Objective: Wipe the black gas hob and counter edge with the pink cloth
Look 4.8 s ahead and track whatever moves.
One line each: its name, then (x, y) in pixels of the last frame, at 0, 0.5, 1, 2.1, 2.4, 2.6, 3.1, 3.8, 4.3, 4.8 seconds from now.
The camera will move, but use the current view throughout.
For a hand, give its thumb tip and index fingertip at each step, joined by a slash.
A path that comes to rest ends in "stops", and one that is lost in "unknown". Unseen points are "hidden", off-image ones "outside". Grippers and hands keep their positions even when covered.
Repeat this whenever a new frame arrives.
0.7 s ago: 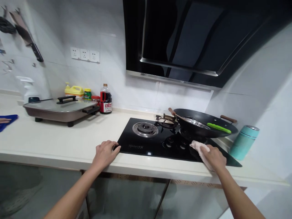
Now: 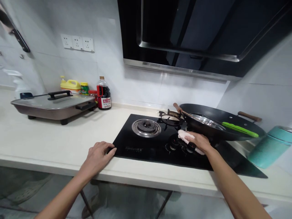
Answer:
pink cloth: (189, 139) (208, 163) (191, 139) (182, 155) (163, 152) (166, 125) (161, 129) (161, 150) (208, 163) (179, 162)
right hand: (186, 136)/(185, 132) (201, 153)/(201, 151) (192, 132)/(195, 126) (180, 165)/(181, 161) (167, 149)/(167, 147) (168, 127)/(170, 123) (161, 134)/(165, 131) (166, 156)/(165, 153) (212, 163)/(211, 161) unknown

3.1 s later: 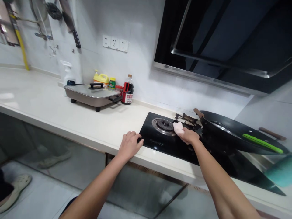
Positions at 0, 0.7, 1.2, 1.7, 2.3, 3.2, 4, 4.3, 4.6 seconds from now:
pink cloth: (179, 129) (181, 147) (225, 167) (197, 160) (164, 151) (253, 183) (155, 153) (164, 160) (171, 167)
left hand: (141, 140)/(141, 139) (140, 138)/(140, 139) (141, 139)/(140, 139) (141, 138)/(140, 138) (142, 136)/(140, 138) (141, 137)/(140, 138) (140, 133)/(139, 133) (160, 161)/(159, 148) (174, 184)/(173, 160)
right hand: (180, 134)/(182, 131) (185, 153)/(184, 150) (230, 167)/(228, 166) unknown

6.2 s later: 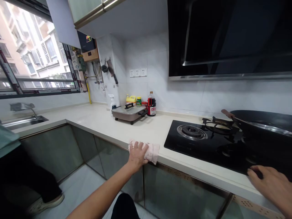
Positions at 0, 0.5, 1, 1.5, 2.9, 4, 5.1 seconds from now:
pink cloth: (146, 151) (216, 177) (170, 161) (175, 140) (151, 143) (217, 173) outside
left hand: (146, 161)/(148, 146) (226, 191)/(225, 177) (171, 165)/(171, 155) (180, 142)/(176, 132) (153, 143)/(151, 140) (239, 193)/(226, 164) (162, 139)/(159, 142)
right hand: (251, 170)/(251, 171) (252, 171)/(252, 171) (250, 169)/(249, 169) (251, 169)/(249, 168) (252, 170)/(250, 169) (239, 167)/(235, 162) outside

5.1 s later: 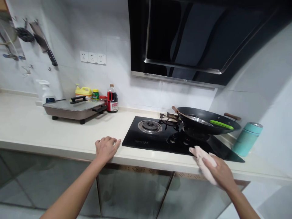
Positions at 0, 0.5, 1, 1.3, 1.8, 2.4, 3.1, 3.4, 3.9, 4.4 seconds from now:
pink cloth: (205, 164) (192, 155) (163, 142) (159, 139) (129, 155) (225, 163) (143, 164) (161, 166) (225, 172) (184, 164)
right hand: (203, 158)/(204, 158) (187, 150)/(189, 147) (159, 135)/(160, 134) (151, 133)/(153, 133) (122, 155)/(124, 151) (222, 152)/(224, 155) (139, 175)/(139, 167) (157, 177)/(157, 172) (223, 180)/(223, 171) (178, 159)/(178, 156)

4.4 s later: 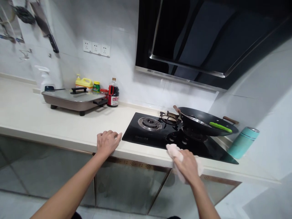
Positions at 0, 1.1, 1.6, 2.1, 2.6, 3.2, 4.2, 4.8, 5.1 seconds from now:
pink cloth: (182, 162) (153, 144) (167, 131) (178, 136) (174, 131) (187, 136) (190, 157) (165, 145) (150, 139)
right hand: (176, 157)/(177, 154) (155, 148)/(149, 142) (167, 129)/(166, 128) (181, 139)/(178, 134) (179, 136)/(172, 131) (190, 141)/(186, 137) (185, 147)/(187, 144) (159, 134)/(159, 132) (141, 132)/(141, 128)

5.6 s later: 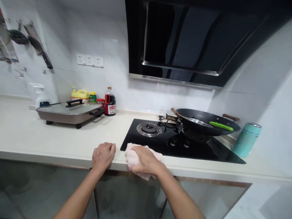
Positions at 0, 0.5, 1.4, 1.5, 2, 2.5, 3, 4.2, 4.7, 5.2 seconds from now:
pink cloth: (141, 161) (210, 166) (159, 147) (165, 143) (173, 133) (179, 139) (175, 134) (180, 137) (179, 136) (172, 135)
right hand: (131, 171)/(129, 151) (205, 156)/(208, 153) (151, 141)/(152, 137) (157, 138)/(158, 135) (168, 132)/(169, 130) (180, 140)/(178, 130) (177, 140)/(172, 130) (183, 145)/(178, 135) (182, 142)/(178, 132) (168, 135)/(169, 132)

